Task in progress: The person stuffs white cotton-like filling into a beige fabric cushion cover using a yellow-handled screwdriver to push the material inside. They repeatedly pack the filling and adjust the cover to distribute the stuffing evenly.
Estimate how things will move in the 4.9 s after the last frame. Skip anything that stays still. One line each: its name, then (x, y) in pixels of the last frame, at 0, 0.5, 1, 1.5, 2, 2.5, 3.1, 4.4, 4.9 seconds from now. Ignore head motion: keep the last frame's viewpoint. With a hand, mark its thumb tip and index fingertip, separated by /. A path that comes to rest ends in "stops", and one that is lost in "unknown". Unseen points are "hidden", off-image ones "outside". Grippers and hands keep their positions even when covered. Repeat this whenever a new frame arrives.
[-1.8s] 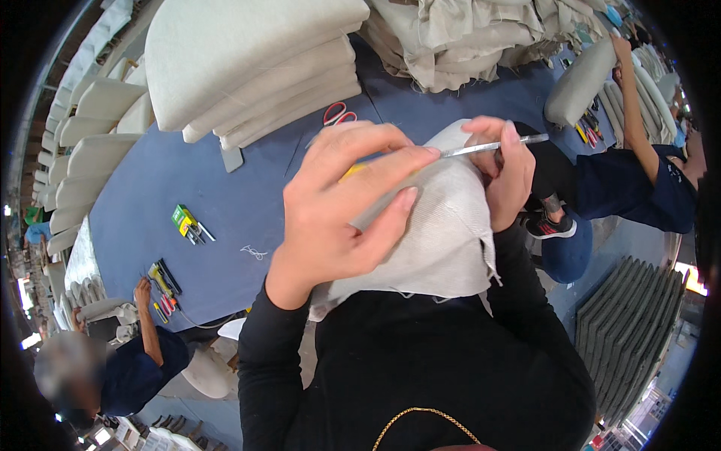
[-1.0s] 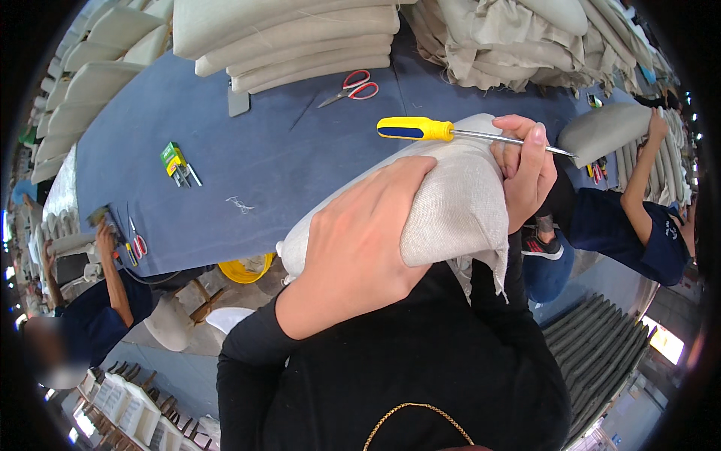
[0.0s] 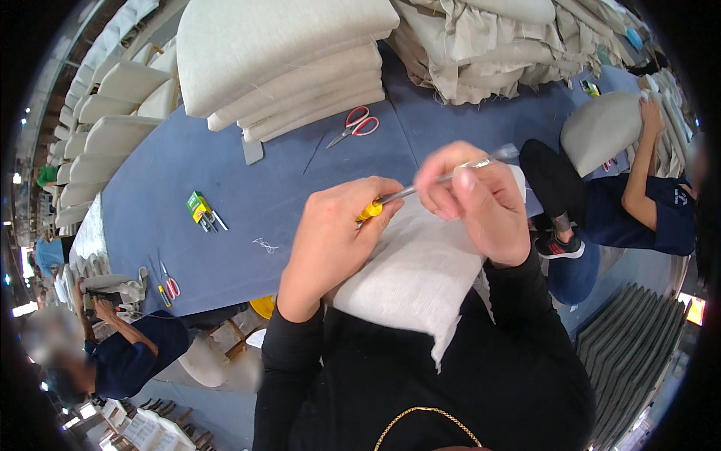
beige fabric-covered seat cushion: (411, 259) (411, 259) (411, 259) (411, 259) (411, 259) (434, 184) (437, 183) (400, 180) (402, 179)
yellow-handled screwdriver: (389, 200) (375, 177) (349, 102) (403, 131) (395, 104) (450, 53) (421, 202) (399, 197) (397, 209)
small tuft of white filling: hidden (395, 164) (375, 95) (438, 149) (436, 120) (485, 71) (468, 224) hidden hidden
left hand: (392, 204)/(390, 175) (402, 176)/(390, 162) (365, 103)/(360, 106) (433, 149)/(423, 145) (430, 122)/(423, 123) (471, 67)/(461, 69) (456, 221)/(457, 204) (407, 196)/(406, 190) (405, 206)/(405, 204)
right hand: (466, 171)/(419, 173) (432, 197)/(399, 119) (430, 254)/(407, 203) (443, 150)/(440, 153) (486, 132)/(485, 122) (479, 242)/(491, 176) (507, 157)/(513, 153) (479, 154)/(480, 142) (484, 145)/(483, 137)

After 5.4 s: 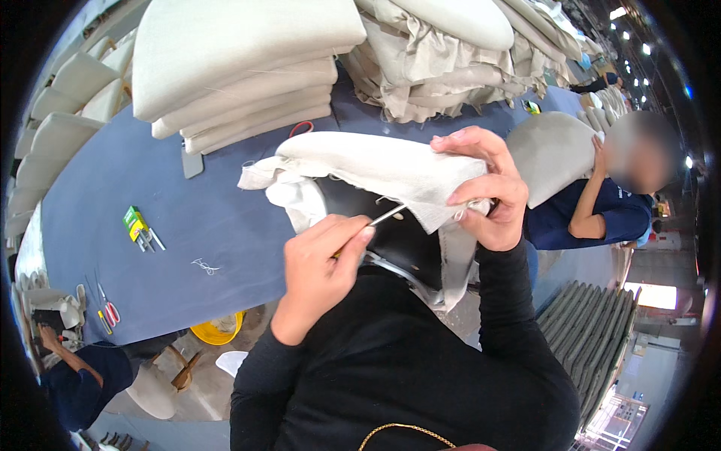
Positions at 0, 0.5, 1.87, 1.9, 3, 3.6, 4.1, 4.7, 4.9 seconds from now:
beige fabric-covered seat cushion: (377, 197) (375, 240) (357, 265) (357, 265) (348, 270) (346, 273) (345, 271) stops
yellow-handled screwdriver: (358, 231) (325, 281) (308, 271) (308, 270) (311, 324) (311, 321) (312, 318) (297, 309) (303, 313)
left hand: (366, 231)/(365, 226) (334, 284)/(332, 272) (325, 279)/(318, 260) (324, 279)/(318, 260) (319, 328)/(317, 314) (321, 326)/(318, 316) (324, 323)/(318, 309) (313, 314)/(305, 304) (319, 317)/(310, 306)
right hand: (451, 224)/(453, 195) (444, 316)/(440, 248) (429, 314)/(438, 277) (428, 314)/(438, 277) (412, 332)/(419, 281) (414, 333)/(425, 283) (416, 327)/(422, 270) (411, 318)/(419, 257) (412, 318)/(420, 258)

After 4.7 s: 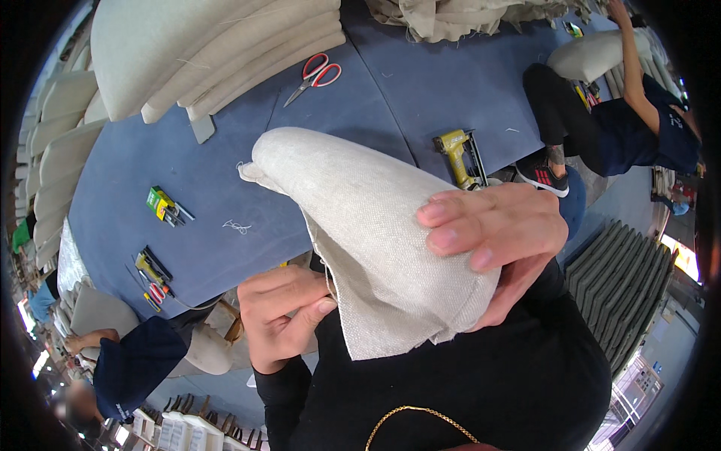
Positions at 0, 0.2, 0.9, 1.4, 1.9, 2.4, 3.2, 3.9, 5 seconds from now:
beige fabric-covered seat cushion: (372, 228) (372, 229) (382, 239) (415, 253) (454, 249) (407, 240) (297, 151) (346, 124) (459, 296)
yellow-handled screwdriver: (321, 297) (326, 303) (229, 284) (284, 182) (458, 131) (482, 113) (516, 22) (359, 219) (599, 129)
left hand: (339, 301)/(330, 289) (345, 307)/(335, 293) (240, 280)/(246, 265) (312, 184)/(304, 182) (440, 213)/(454, 174) (415, 340)/(452, 320) (286, 166)/(219, 68) outside (469, 156)/(437, 58)
right hand: (452, 311)/(465, 258) (452, 312)/(466, 260) (461, 308)/(479, 235) (521, 202)/(451, 101) (542, 141)/(461, 122) (511, 128)/(483, 120) (553, 53)/(519, 20) (344, 242)/(348, 223) (614, 59)/(573, 37)

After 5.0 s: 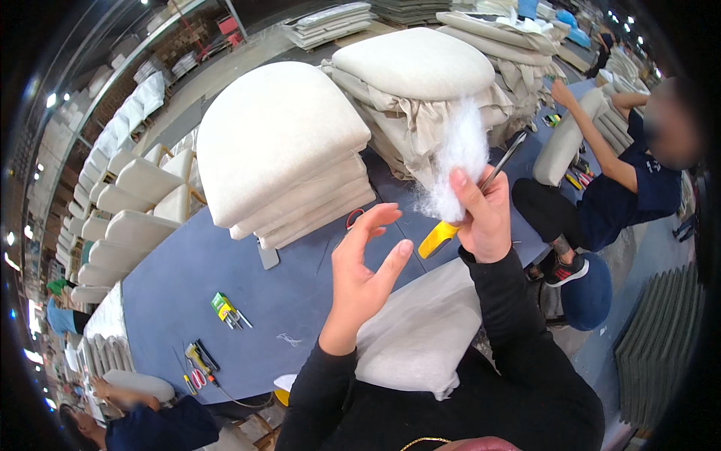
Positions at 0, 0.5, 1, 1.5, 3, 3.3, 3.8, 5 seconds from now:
beige fabric-covered seat cushion: (422, 327) (422, 327) (422, 327) (422, 327) (422, 327) (422, 327) (386, 279) (400, 242)
yellow-handled screwdriver: (467, 209) (426, 247) (391, 217) (392, 264) (361, 209) (355, 195) (390, 148) (420, 258)
larger wad of white filling: (460, 160) (476, 144) (386, 224) (383, 219) (335, 237) (332, 233) (380, 138) (390, 254)
left hand: (413, 251)/(393, 209) (417, 266)/(420, 246) (400, 243)/(385, 212) (387, 226)/(390, 214) (344, 240)/(352, 246) (334, 237)/(339, 250) (383, 341)/(373, 327) (355, 228)/(353, 231)
right hand: (455, 170)/(442, 171) (480, 157)/(461, 149) (383, 240)/(382, 247) (380, 247)/(373, 254) (338, 221)/(334, 223) (326, 208)/(331, 213) (377, 131)/(366, 132) (385, 258)/(383, 248)

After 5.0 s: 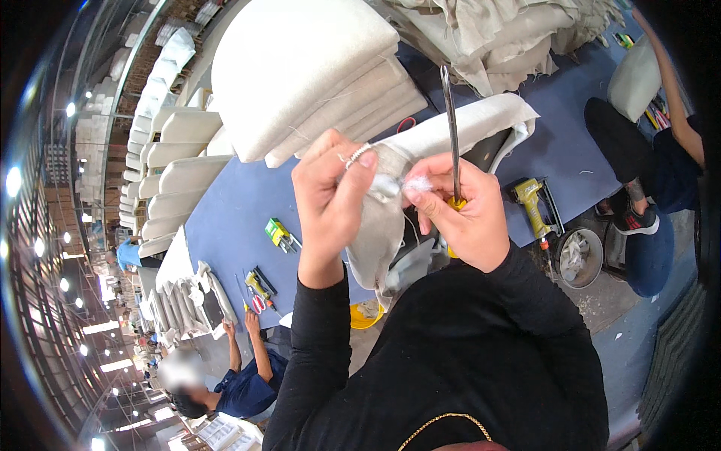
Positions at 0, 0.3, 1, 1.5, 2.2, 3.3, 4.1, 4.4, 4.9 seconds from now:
beige fabric-covered seat cushion: (428, 175) (415, 192) (381, 197) (384, 193) (388, 187) (383, 190) (438, 242) (439, 247) (431, 249)
yellow-handled screwdriver: (457, 194) (480, 217) (460, 271) (468, 257) (444, 253) (436, 252) (548, 310) (545, 312) (537, 310)
larger wad of white filling: (418, 187) (442, 204) (346, 212) (363, 210) hidden hidden hidden hidden hidden
left hand: (367, 156)/(368, 159) (374, 179)/(378, 177) (337, 201)/(326, 199) (335, 195)/(331, 191) (344, 223)/(342, 203) (341, 227)/(342, 207) (402, 321)/(414, 215) (405, 321)/(418, 218) (401, 305)/(402, 219)
right hand: (410, 193)/(408, 180) (423, 220)/(433, 206) (470, 290)/(451, 259) (486, 278)/(469, 247) (456, 274)/(446, 247) (443, 270)/(436, 241) (553, 326)/(546, 295) (549, 328)/(543, 298) (542, 329)/(539, 301)

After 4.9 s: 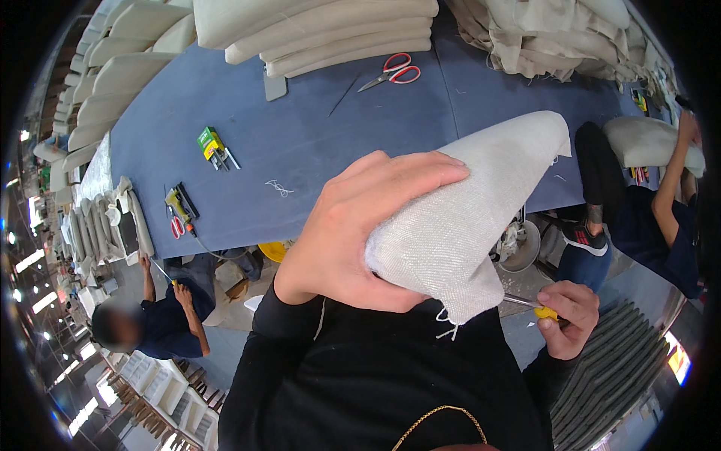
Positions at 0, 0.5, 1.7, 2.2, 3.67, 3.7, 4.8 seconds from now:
beige fabric-covered seat cushion: (460, 216) (463, 221) (460, 212) (444, 210) (514, 175) (520, 177) (513, 209)
yellow-handled screwdriver: (534, 307) (552, 320) (559, 302) (556, 297) (628, 244) (630, 243) (671, 267)
left hand: (416, 281)/(464, 176) (419, 285)/(472, 184) (420, 291)/(466, 185) (406, 296)/(449, 173) (484, 236)/(519, 222) (488, 235)/(524, 224) (489, 289)/(540, 216)
right hand: (536, 326)/(538, 298) (551, 331)/(554, 305) (563, 316)/(564, 286) (560, 312)/(561, 283) (637, 264)/(621, 239) (636, 265)/(620, 240) (674, 284)/(668, 231)

